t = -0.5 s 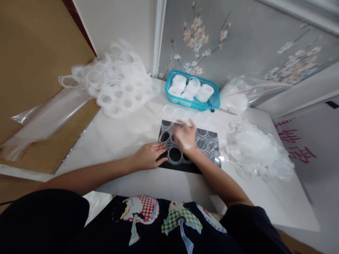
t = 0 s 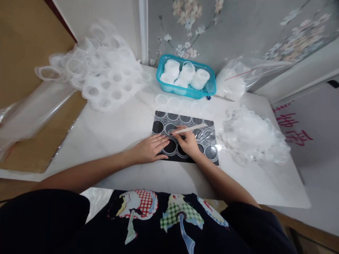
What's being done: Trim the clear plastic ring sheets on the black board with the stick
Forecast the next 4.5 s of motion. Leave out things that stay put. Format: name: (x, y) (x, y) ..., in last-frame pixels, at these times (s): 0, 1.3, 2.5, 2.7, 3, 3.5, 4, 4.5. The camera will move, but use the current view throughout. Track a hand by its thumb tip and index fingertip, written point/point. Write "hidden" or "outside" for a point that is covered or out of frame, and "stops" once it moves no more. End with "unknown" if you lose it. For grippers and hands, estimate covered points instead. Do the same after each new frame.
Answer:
thin white stick tool: (190, 128) (223, 114) (170, 143) (228, 98) (296, 128) (202, 131) (201, 132) hidden
left hand: (168, 159)/(170, 143) (164, 162)/(167, 143) (168, 154)/(167, 145) (167, 153)/(168, 142) (168, 128)/(169, 93) (181, 167)/(188, 154) (178, 163)/(182, 147) (175, 168)/(182, 150)
right hand: (173, 134)/(169, 136) (204, 111)/(199, 113) (168, 135)/(165, 137) (211, 101)/(201, 102) (272, 116)/(265, 115) (190, 132)/(187, 134) (187, 133)/(185, 135) (212, 119)/(203, 118)

